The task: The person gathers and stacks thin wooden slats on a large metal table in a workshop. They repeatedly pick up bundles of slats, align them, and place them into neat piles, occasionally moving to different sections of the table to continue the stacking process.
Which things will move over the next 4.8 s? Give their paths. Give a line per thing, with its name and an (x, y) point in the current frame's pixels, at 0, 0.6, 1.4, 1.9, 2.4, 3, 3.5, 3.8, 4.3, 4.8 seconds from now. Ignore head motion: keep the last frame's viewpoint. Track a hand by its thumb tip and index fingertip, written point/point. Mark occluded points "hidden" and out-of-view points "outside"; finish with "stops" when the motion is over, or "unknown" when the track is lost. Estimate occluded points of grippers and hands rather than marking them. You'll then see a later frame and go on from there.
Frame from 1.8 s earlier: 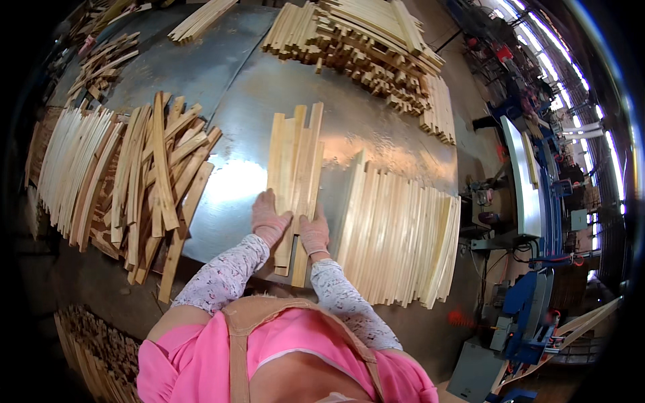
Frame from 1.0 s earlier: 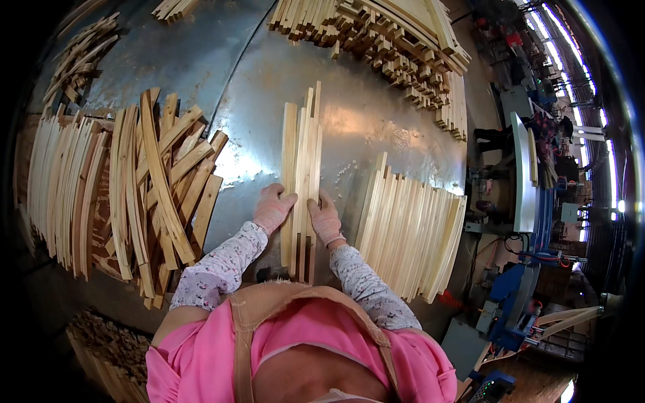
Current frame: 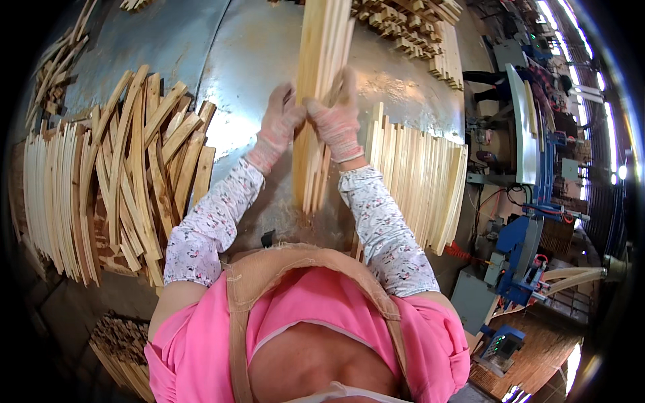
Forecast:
small bundle of pale wooden slats: (319, 91) (358, 91) (292, 147) (431, 174) (439, 190) (440, 199) stops
single tan wooden slat: hidden hidden hidden hidden hidden hidden hidden (450, 193) (460, 194) (488, 200)
left hand: (302, 105)/(296, 92) (317, 135)/(326, 109) (234, 162)/(228, 154) (233, 166)/(224, 156) (305, 201)/(292, 186) (421, 218)/(414, 202) (435, 211)/(425, 201) (455, 164)/(452, 152) (476, 159)/(466, 146) (501, 171)/(494, 160)
right hand: (304, 101)/(343, 71) (296, 145)/(337, 110) (286, 181)/(307, 150) (414, 188)/(439, 181) (427, 197)/(443, 193) (447, 207)/(447, 203) (449, 210)/(449, 198) (447, 215)/(450, 200) (448, 211)/(445, 202) (439, 204)/(436, 195)

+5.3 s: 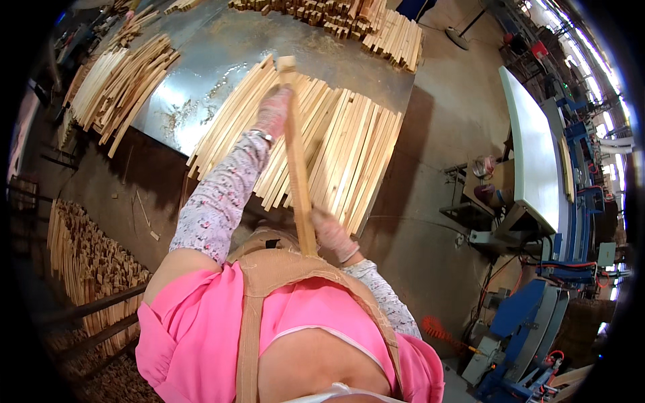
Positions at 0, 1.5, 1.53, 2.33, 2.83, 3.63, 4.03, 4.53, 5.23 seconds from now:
single tan wooden slat: (296, 156) (118, 142) (113, 144) (106, 135) (122, 94) (121, 97) (116, 100) stops
loose pile of darker wooden slats: (134, 86) (134, 86) (134, 86) (148, 94) (147, 90) (153, 95) (146, 92) (171, 101) (172, 115)
left hand: (288, 88)/(289, 90) (116, 149)/(114, 150) (113, 150)/(110, 152) (93, 158)/(92, 158) (101, 115)/(102, 114) (104, 103)/(107, 97) (113, 95)/(114, 87) (154, 68)/(155, 67) (152, 100)/(154, 91)
right hand: (302, 219)/(302, 205) (113, 159)/(116, 155) (111, 151)/(113, 146) (121, 79)/(125, 64) (117, 87)/(126, 84) (125, 92)/(131, 92) (128, 87)/(135, 78) (182, 98)/(189, 103) (176, 95)/(187, 100)

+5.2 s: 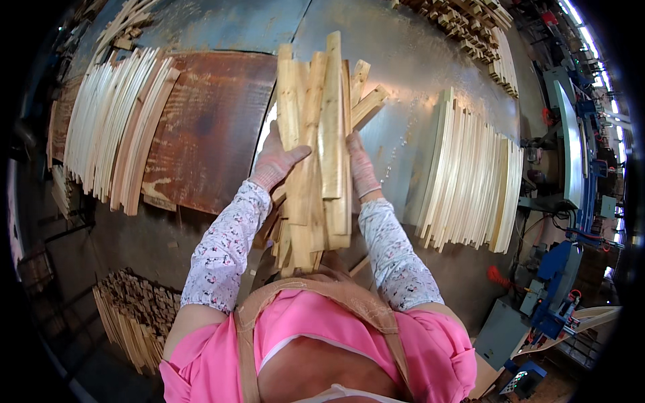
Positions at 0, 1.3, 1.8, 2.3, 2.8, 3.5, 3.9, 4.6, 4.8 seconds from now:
loose pile of darker wooden slats: (314, 156) (340, 169) (219, 159) (132, 281) (178, 353) (188, 329) (196, 336) stops
light wooden slat: hidden (161, 208) (161, 208) (161, 208) (161, 208) (161, 208) (161, 208) (184, 174) (190, 176)
left hand: (304, 150)/(275, 126) (300, 215)/(306, 182) (197, 281)/(178, 233) (162, 363)/(152, 344) (163, 390)/(175, 385) (149, 349)/(160, 362) (148, 335)/(144, 337) (159, 361)/(156, 365) (158, 361)/(155, 365)
right hand: (350, 138)/(346, 137) (371, 194)/(357, 190) (242, 202)/(235, 190) (128, 301)/(141, 300) (146, 364)/(152, 358) (137, 288)/(146, 290) (147, 307)/(147, 298) (188, 193)/(191, 182) (209, 201)/(212, 189)

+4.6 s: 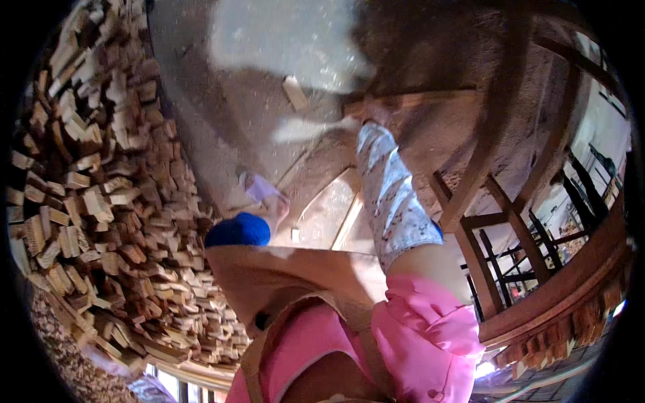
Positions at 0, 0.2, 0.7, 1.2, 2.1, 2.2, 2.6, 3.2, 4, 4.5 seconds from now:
light wooden slat: (411, 101) (410, 119) (380, 155) (339, 90) (288, 34) (258, 7) hidden hidden hidden hidden
reddish-brown wooden slat: (349, 220) (349, 220) (349, 220) (321, 195) (303, 227) (286, 279) hidden (166, 380) (148, 334) (131, 329)
left hand: (100, 333)/(79, 318) (100, 335)/(79, 320) (97, 328)/(76, 313) (105, 333)/(84, 321) (101, 329)/(80, 319) (90, 315)/(73, 304) outside (204, 381)/(200, 373) (147, 315)/(130, 309) (197, 339)/(181, 318)
right hand: (360, 89)/(375, 81) (359, 140)/(376, 132) (360, 184)/(364, 185) (320, 157)/(336, 157) (302, 113)/(303, 95) (297, 131)/(295, 91) unknown

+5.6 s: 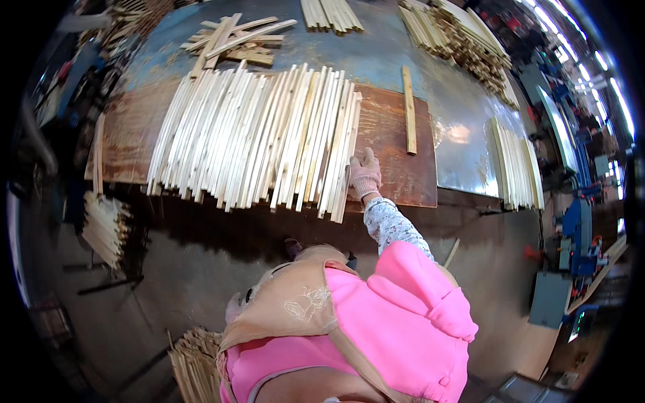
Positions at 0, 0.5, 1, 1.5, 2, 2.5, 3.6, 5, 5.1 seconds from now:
light wooden slat: (409, 109) (404, 99) (403, 131) (403, 273) hidden hidden hidden hidden hidden
wide row of pale wooden slats: (257, 139) (257, 139) (257, 139) (257, 139) (257, 139) (257, 139) (248, 148) (253, 119) (254, 111)
left hand: (248, 302)/(239, 298) (208, 246)/(206, 242) (199, 158)/(198, 157) (236, 192)/(242, 186) (239, 246)/(247, 238) (165, 223)/(163, 213) (153, 165)/(159, 160) (172, 136)/(177, 131) (177, 133)/(183, 129)
right hand: (351, 158)/(366, 150) (403, 144)/(415, 145) (383, 183)/(399, 183) (341, 296)/(348, 302) (363, 357)/(365, 356) (262, 249)/(268, 247) (350, 166)/(363, 169) (330, 113)/(343, 119) (330, 109)/(344, 114)

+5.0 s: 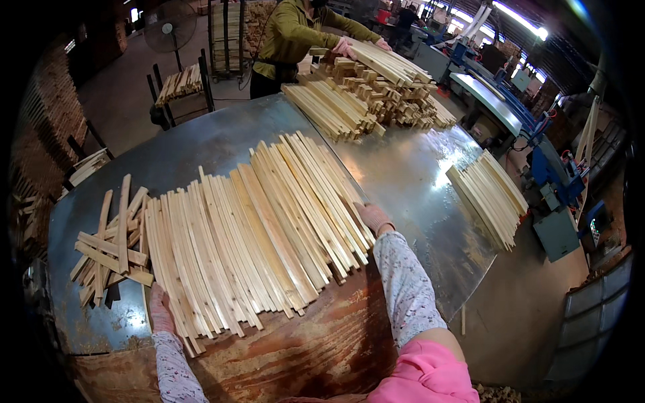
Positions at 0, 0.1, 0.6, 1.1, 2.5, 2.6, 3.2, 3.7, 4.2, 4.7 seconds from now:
wide row of pale wooden slats: (257, 242) (252, 233) (238, 235) stops
thin bunch of a few wooden slats: (60, 331) (60, 331) (60, 331) (60, 331) outside outside outside outside outside (131, 343)
left hand: (148, 286)/(152, 279) (155, 283)/(159, 276) (197, 378)/(171, 362) outside unknown
right hand: (351, 201)/(360, 205) (345, 199)/(355, 201) (370, 224)/(382, 216) (289, 399)/(281, 388) unknown

